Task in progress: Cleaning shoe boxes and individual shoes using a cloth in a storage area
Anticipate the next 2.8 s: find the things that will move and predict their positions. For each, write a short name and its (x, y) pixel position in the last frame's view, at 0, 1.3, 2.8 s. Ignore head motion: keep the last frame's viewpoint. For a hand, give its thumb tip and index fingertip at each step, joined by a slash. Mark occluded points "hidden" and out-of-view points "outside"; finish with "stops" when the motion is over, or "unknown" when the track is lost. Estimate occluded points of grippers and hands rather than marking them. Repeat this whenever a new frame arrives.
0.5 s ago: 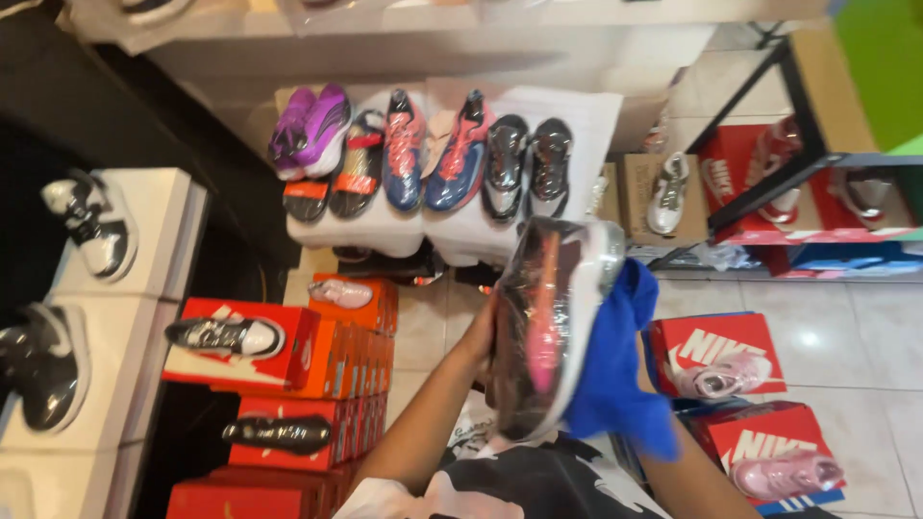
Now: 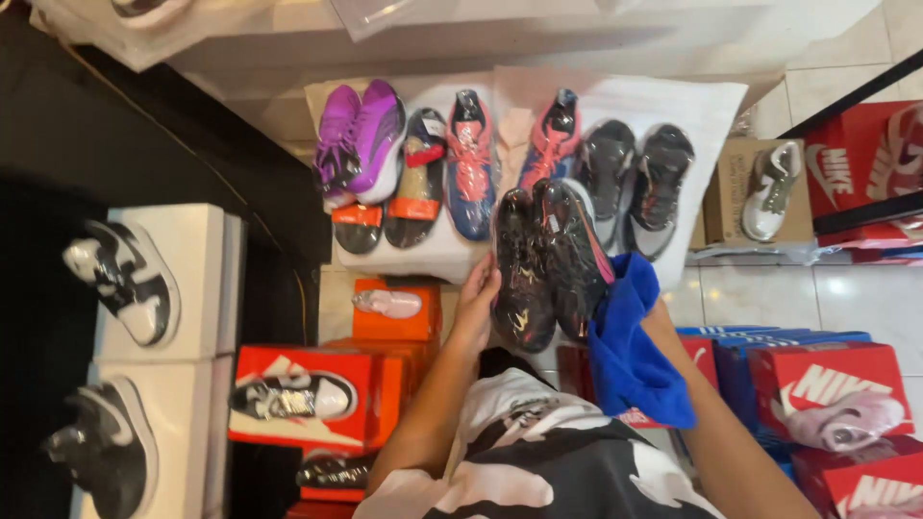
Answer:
plastic-wrapped pair of black and pink sneakers: (547, 262) (514, 148) (515, 142)
blue cleaning cloth: (635, 346) (526, 195) (394, 204)
left hand: (500, 272)/(491, 254) (435, 156)/(429, 134) (307, 154)/(315, 167)
right hand: (619, 313)/(630, 272) (532, 194)/(532, 161) (391, 175)/(389, 137)

